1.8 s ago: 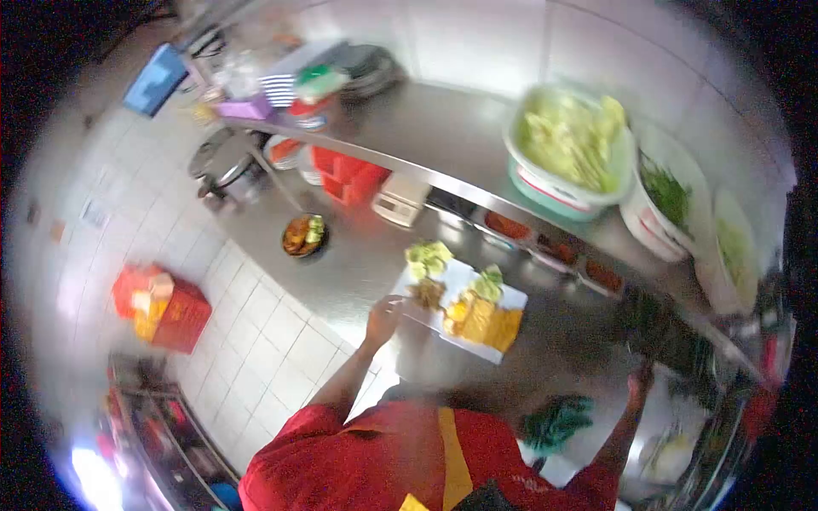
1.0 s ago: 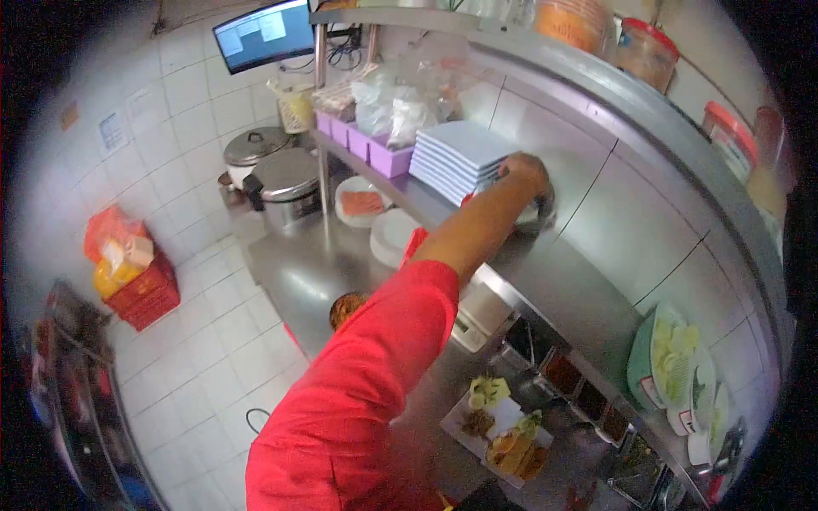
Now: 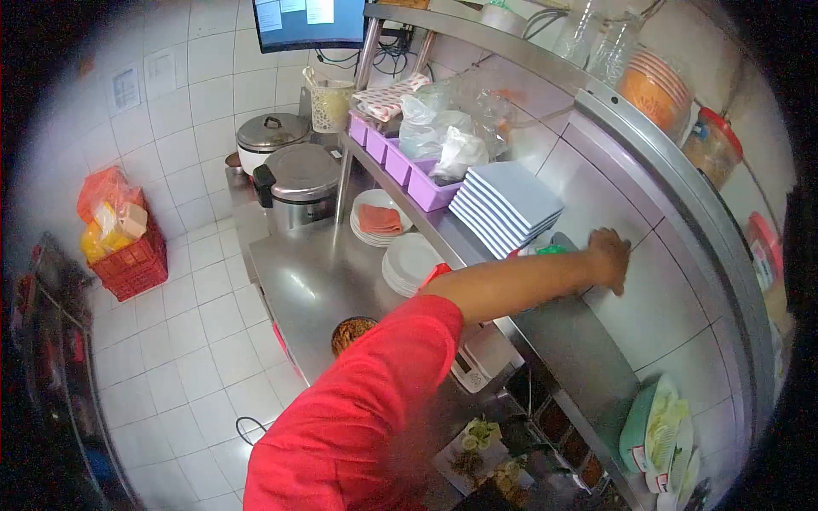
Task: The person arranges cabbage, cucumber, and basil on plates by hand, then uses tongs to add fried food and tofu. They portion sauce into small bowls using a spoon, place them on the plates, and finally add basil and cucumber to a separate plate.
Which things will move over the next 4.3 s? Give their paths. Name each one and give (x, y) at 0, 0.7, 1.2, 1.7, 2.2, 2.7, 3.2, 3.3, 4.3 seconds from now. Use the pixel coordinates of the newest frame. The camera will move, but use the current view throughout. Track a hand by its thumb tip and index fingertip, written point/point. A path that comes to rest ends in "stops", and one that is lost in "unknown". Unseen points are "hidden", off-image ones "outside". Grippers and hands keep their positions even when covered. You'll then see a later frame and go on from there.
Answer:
small gray sauce bowl: hidden hidden hidden (395, 409) (383, 406) (406, 458) (510, 486) (525, 491) outside
small gray sauce bowl: hidden hidden hidden (400, 414) (429, 430) stops

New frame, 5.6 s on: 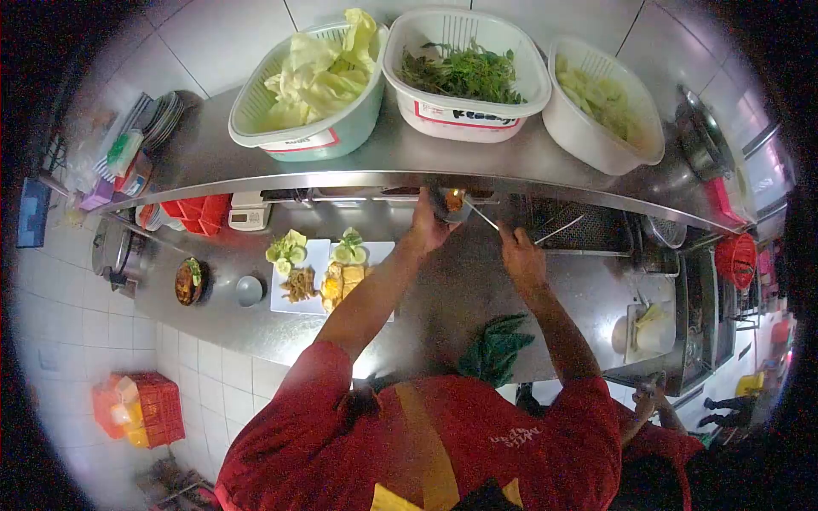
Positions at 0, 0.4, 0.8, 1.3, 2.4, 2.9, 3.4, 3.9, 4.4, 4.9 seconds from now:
small gray sauce bowl: (450, 202) (446, 204) (435, 207) (436, 205) (444, 199) (432, 202) (355, 238) (381, 241) stops
metal sauce spoon: (483, 216) (486, 210) (490, 206) (495, 201) (475, 216) (472, 214) (471, 194) hidden hidden hidden
left hand: (428, 178)/(454, 178) (418, 184)/(451, 185) (406, 189)/(436, 187) (409, 187)/(438, 187) (412, 179)/(446, 179) (399, 187)/(433, 184) (333, 226)/(353, 220) (339, 240)/(351, 239) (290, 283)/(307, 280) (280, 285)/(288, 279)
right hand: (507, 242)/(504, 223) (504, 229)/(502, 216) (492, 200)/(493, 192) (500, 201)/(496, 204) (496, 237)/(493, 216) (487, 236)/(483, 220) (472, 195)/(482, 181) (395, 229)/(393, 228) (390, 228)/(389, 227) (383, 233)/(384, 225)

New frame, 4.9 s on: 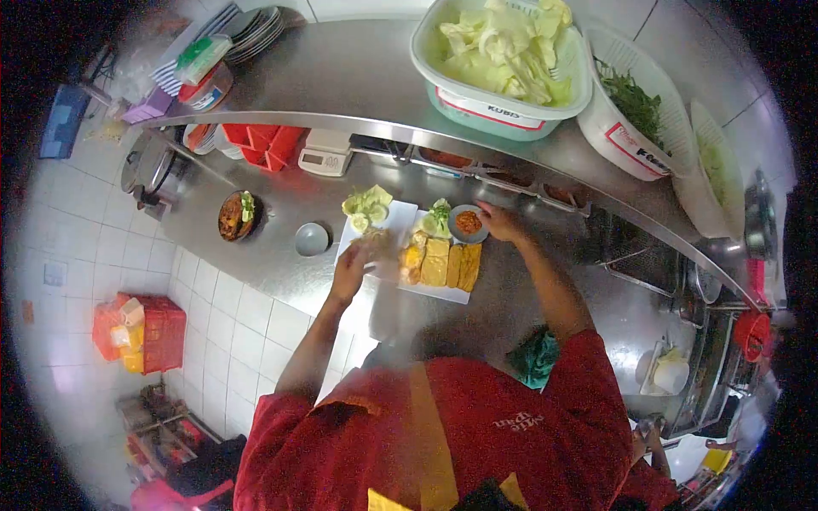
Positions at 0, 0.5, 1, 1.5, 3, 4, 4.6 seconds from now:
small gray sauce bowl: (312, 239) (312, 239) (315, 241) (286, 240) (529, 200) hidden (517, 206)
metal sauce spoon: hidden hidden hidden hidden (556, 225) (577, 208) (576, 233)
left hand: (365, 244)/(371, 239) (345, 233)/(341, 229) (303, 240)/(300, 238) (276, 243)/(283, 237) (514, 176)/(535, 186) unknown
right hand: (476, 213)/(475, 205) (495, 216)/(497, 205) (571, 205)/(582, 207) (586, 199)/(590, 192) (578, 255)/(577, 237) (583, 209)/(585, 209) (582, 233)/(577, 232)

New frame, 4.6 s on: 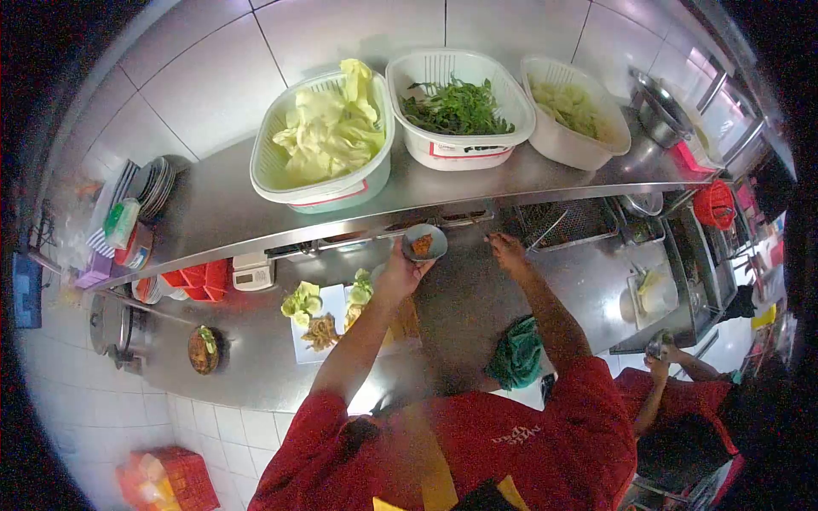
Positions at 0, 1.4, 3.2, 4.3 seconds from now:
small gray sauce bowl: (424, 243) (427, 241) (315, 306) (315, 306)
metal sauce spoon: (488, 238) (457, 253) hidden hidden
square white plate with tofu and egg: (386, 317) (386, 317) (378, 319) (401, 307)
left hand: (400, 230)/(421, 229) (399, 233)/(422, 230) (301, 340)/(299, 336) (269, 369)/(271, 368)
right hand: (493, 235)/(488, 236) (488, 269)/(480, 256) (396, 256)/(391, 256) (418, 264)/(421, 264)

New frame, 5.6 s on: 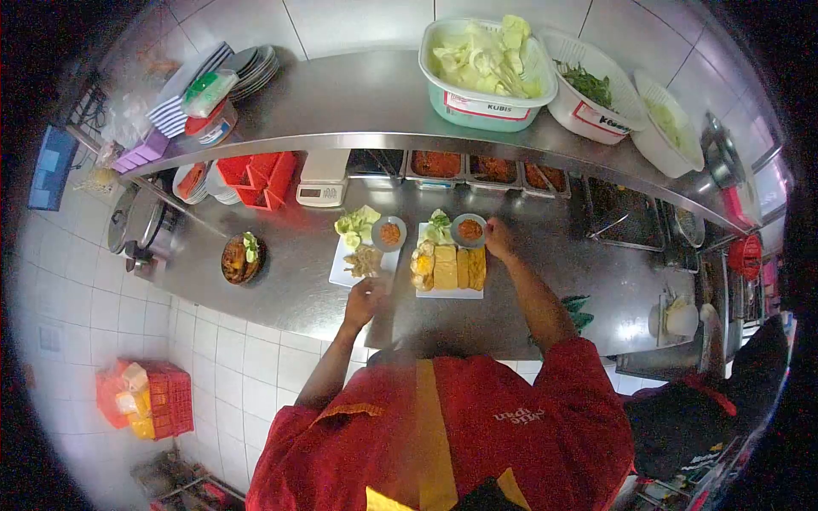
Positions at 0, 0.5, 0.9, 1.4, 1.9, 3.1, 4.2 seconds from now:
round white plate: hidden hidden hidden hidden hidden (382, 108) (270, 260)
left hand: (379, 284)/(382, 283) (362, 273)/(362, 272) (232, 29)/(226, 26) (256, 66)/(249, 54) (261, 48)/(251, 33) (255, 39)/(246, 28) (252, 262)/(270, 251)
right hand: (482, 223)/(485, 222) (485, 226)/(491, 224) (510, 250)/(513, 247) (292, 123)/(301, 119) (273, 57)/(290, 50) (402, 82)/(416, 79) (274, 291)/(276, 276)

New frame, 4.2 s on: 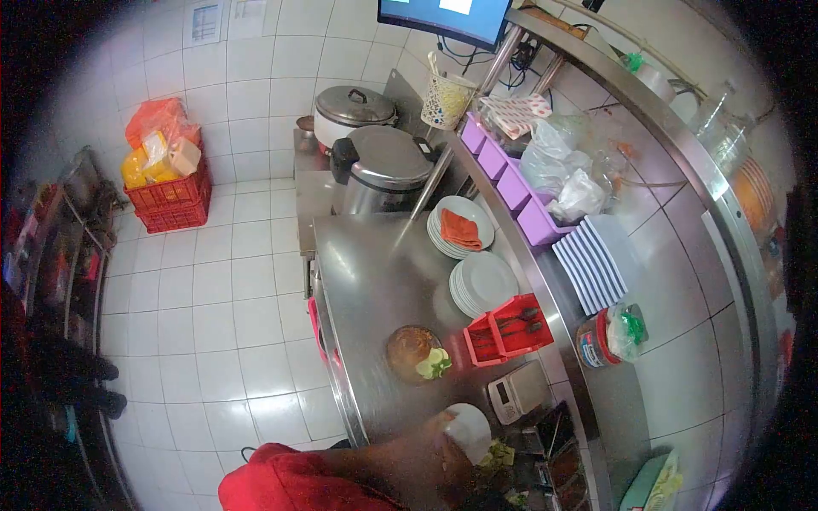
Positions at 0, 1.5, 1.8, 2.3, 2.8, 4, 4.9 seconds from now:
round white plate: (465, 433) (463, 434) (484, 454) (498, 476) outside outside outside
left hand: (452, 412)/(469, 424) (453, 409)/(468, 423) (482, 424)/(489, 433) (500, 454)/(501, 459) (508, 504)/(505, 508) outside outside
right hand: (436, 450)/(450, 444) (455, 463)/(466, 458) (503, 456)/(515, 448) (472, 484)/(482, 475) outside outside outside

